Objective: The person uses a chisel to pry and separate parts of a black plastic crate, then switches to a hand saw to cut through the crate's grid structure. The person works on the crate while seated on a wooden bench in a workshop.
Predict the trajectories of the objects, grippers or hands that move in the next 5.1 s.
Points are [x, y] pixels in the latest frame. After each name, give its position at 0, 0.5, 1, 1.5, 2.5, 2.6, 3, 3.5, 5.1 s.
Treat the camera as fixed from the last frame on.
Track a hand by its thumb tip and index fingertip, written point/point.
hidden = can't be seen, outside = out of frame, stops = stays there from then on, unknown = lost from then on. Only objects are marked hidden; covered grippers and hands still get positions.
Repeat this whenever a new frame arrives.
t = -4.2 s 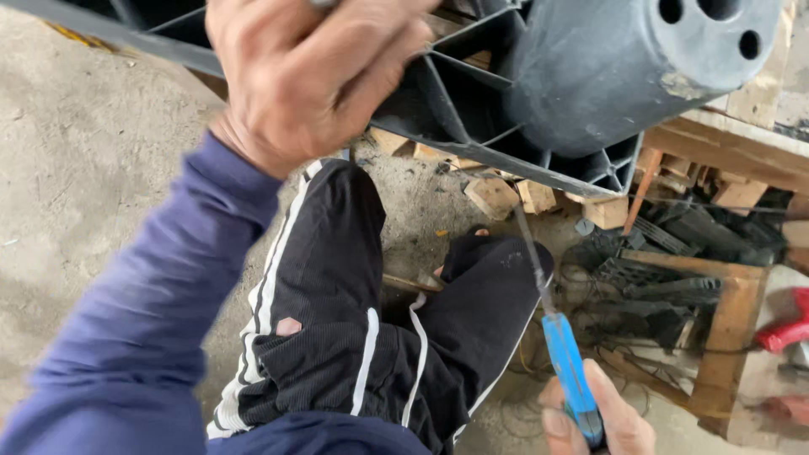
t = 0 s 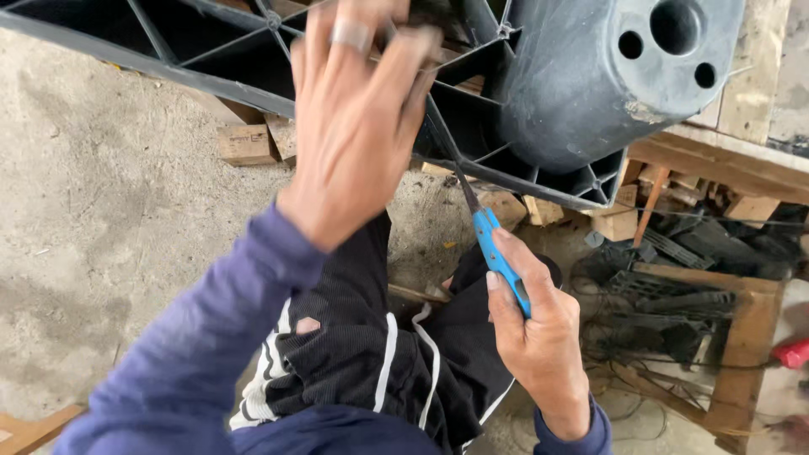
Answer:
blue-handled hand saw: [490, 235] [508, 266] [533, 329] [454, 343] [470, 287] [470, 287] [474, 278] [547, 194] [544, 204]
black plastic grid crate: [436, 70] [436, 70] [436, 70] [436, 70] outside outside outside outside outside
right hand: [495, 279]/[506, 239] [501, 287]/[514, 236] [527, 369]/[554, 332] [455, 383]/[478, 347] [458, 343]/[493, 296] [455, 347]/[491, 299] [462, 336]/[498, 288] [546, 248]/[564, 199] [536, 238]/[574, 207]

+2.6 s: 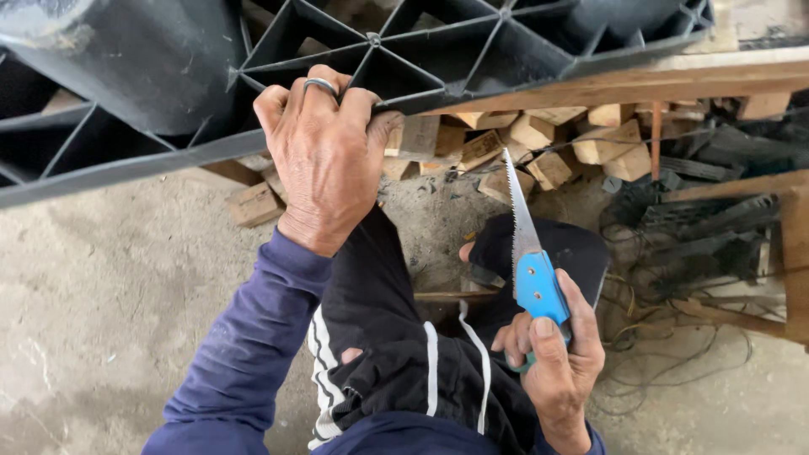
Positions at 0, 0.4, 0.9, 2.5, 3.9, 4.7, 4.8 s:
blue-handled hand saw: [535, 273] [535, 264] [566, 174] [567, 181] [557, 152] [563, 141] [567, 140]
black plastic grid crate: [316, 44] [310, 25] outside outside stops
left hand: [396, 124]/[366, 112] [416, 118]/[392, 91] outside outside [577, 39]/[595, 44] [605, 26]/[608, 29] [596, 25]/[603, 31]
right hand: [544, 327]/[557, 277] [546, 314]/[558, 265] [585, 213]/[581, 173] [574, 208]/[592, 175] [564, 173]/[576, 160] [559, 170]/[581, 154] [556, 176]/[579, 159]

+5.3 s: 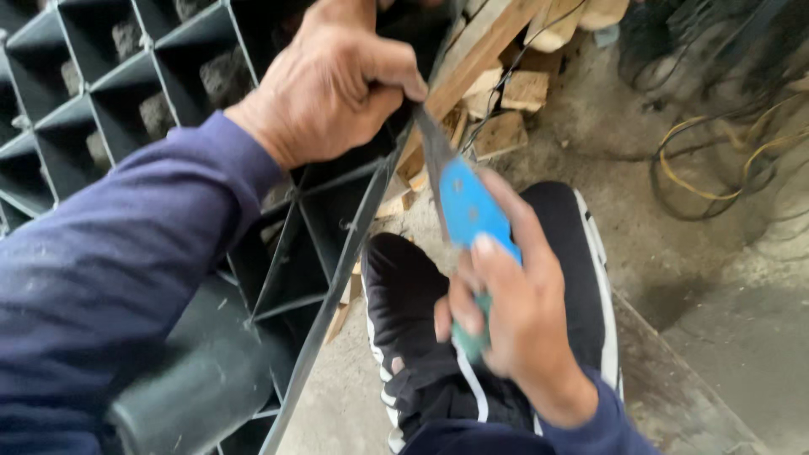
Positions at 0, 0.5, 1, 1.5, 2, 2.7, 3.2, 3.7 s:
blue-handled hand saw: [465, 202] [471, 240] [470, 235] [466, 198] [467, 213] [453, 186] [462, 239] [450, 184]
left hand: [395, 106]/[411, 107] [401, 114]/[414, 107] [394, 104]/[397, 108] [367, 97]/[385, 93] [379, 97]/[384, 104] [389, 61]/[412, 42] unknown
right hand: [481, 243]/[478, 178] [493, 283]/[489, 224] [483, 252]/[478, 183] [499, 273]/[493, 209] [483, 251]/[476, 183] [471, 244]/[465, 176] [467, 248]/[467, 178] [468, 246]/[470, 182]

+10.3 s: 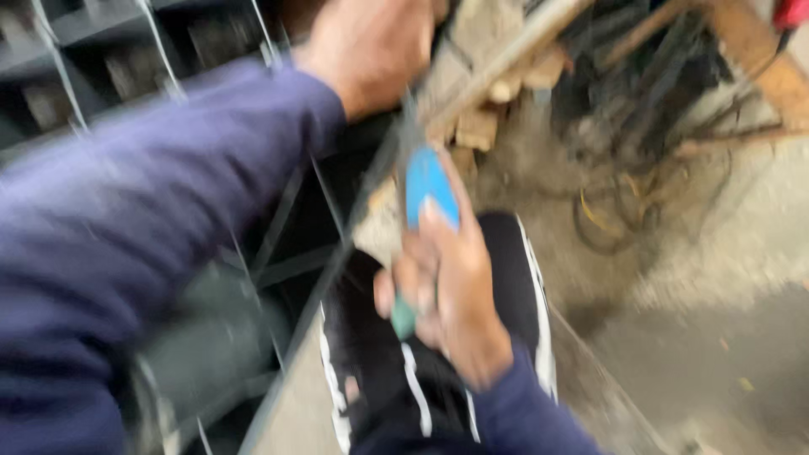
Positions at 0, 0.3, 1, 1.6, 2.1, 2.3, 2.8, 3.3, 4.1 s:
blue-handled hand saw: [427, 187] [431, 220] [474, 279] [461, 291] [452, 282] [456, 292] [444, 279] [413, 254] [394, 247]
black plastic grid crate: hidden [131, 169] [243, 255] [271, 293] [268, 285] [254, 258] stops
right hand: [428, 197]/[434, 142] [450, 261]/[440, 204] [500, 332]/[490, 265] [493, 332]/[475, 277] [478, 319]/[468, 276] [474, 321]/[466, 278] [465, 311]/[461, 274] [434, 289]/[426, 250] [418, 281]/[421, 247]

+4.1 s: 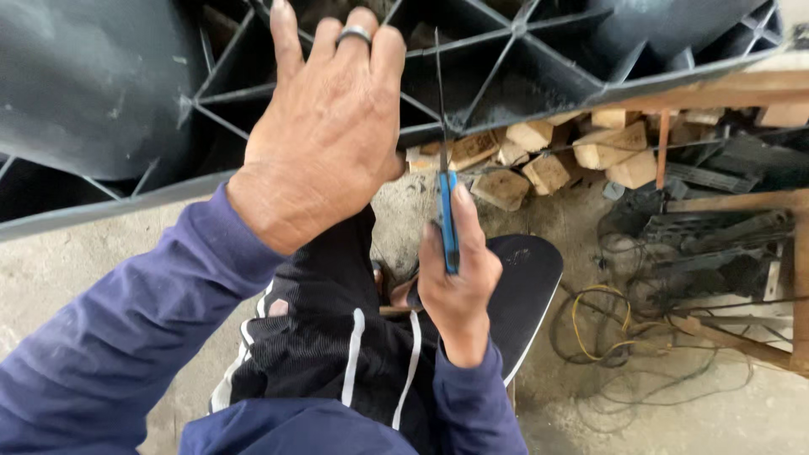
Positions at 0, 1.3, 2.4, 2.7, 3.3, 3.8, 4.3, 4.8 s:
blue-handled hand saw: [447, 187] [498, 242] [473, 217] [487, 319] [524, 245] [478, 209] [484, 218] [501, 178]
black plastic grid crate: [316, 63] [316, 63] [316, 63] [316, 63] [316, 63] outside outside outside
left hand: [390, 143]/[382, 55] [452, 120]/[426, 114] [476, 119]/[452, 109] [465, 147]/[436, 121] [457, 185]/[471, 138] [464, 81]/outside [474, 65]/[447, 36] [485, 64]/[452, 44]
right hand: [440, 238]/[475, 207] [517, 285]/[516, 226] [500, 260]/[484, 204] [509, 343]/[492, 284] [541, 285]/[544, 230] [486, 250]/[498, 203] [496, 257]/[503, 214] [524, 189]/[521, 147]

